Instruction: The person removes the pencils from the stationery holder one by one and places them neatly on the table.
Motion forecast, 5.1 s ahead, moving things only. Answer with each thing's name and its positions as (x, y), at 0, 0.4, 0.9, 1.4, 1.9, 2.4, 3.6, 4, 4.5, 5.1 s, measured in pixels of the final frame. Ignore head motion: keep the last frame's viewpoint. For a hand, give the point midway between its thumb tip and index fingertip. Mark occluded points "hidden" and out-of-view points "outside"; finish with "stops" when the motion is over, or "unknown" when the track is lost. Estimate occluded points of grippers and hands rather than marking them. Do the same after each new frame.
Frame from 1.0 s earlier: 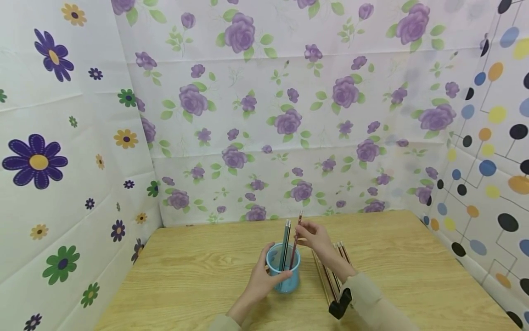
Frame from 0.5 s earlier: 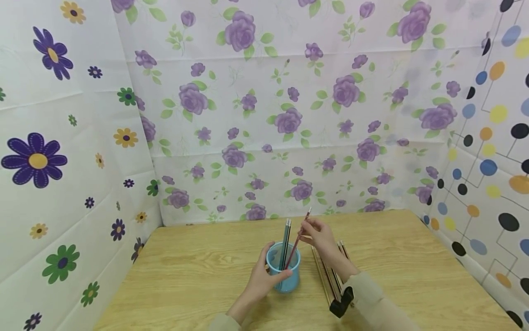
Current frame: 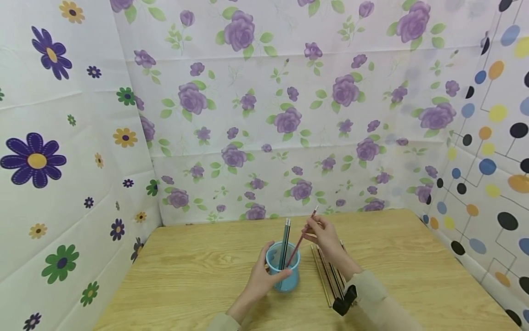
red pencil: (302, 238) (305, 237) (310, 234) (314, 234) (316, 235) (318, 240) (333, 244) (337, 245) (342, 248) (348, 251)
right hand: (303, 218) (307, 217) (313, 215) (316, 214) (318, 217) (317, 221) (330, 224) (334, 225) (337, 227) (339, 230)

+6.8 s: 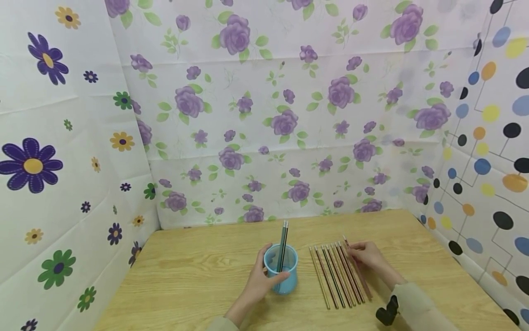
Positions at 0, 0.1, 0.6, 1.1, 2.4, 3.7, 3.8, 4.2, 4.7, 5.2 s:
right hand: (343, 248) (344, 248) (344, 250) (344, 252) (345, 252) (333, 234) (332, 234) (325, 233) (321, 233) (311, 232)

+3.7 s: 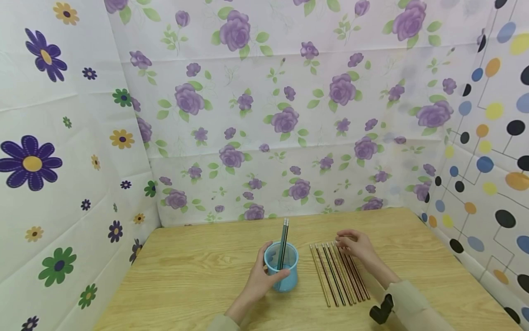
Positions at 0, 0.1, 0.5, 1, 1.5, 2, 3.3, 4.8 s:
right hand: (334, 233) (332, 232) (326, 231) (321, 231) (312, 230) (302, 234) (283, 234) (289, 227)

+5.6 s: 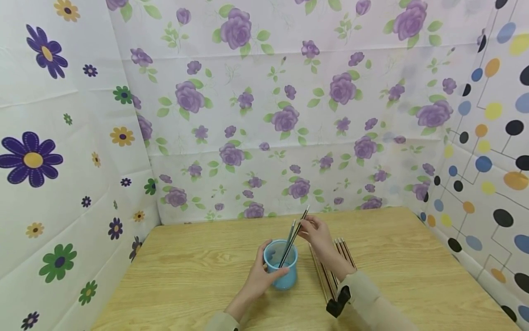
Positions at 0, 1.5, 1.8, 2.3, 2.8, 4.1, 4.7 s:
dark green pencil: (295, 236) (309, 232) (313, 234) (317, 238) (322, 242) (339, 246) (343, 249)
right hand: (298, 219) (312, 213) (314, 215) (317, 219) (322, 222) (336, 225) (339, 227)

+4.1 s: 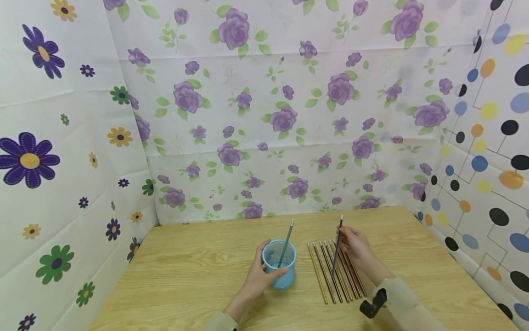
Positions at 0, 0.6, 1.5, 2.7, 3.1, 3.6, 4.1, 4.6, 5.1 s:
dark green pencil: (337, 246) (340, 247) (345, 250) (355, 258) (356, 258) (358, 260) (356, 262) stops
right hand: (334, 225) (337, 226) (338, 228) (344, 235) (343, 237) (345, 240) (344, 244) stops

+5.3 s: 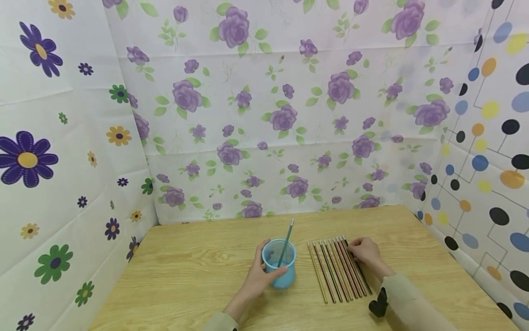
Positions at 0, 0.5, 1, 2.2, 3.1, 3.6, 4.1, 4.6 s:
right hand: (344, 246) (344, 245) (346, 237) (320, 228) (300, 232) (292, 233) (288, 233) (284, 235)

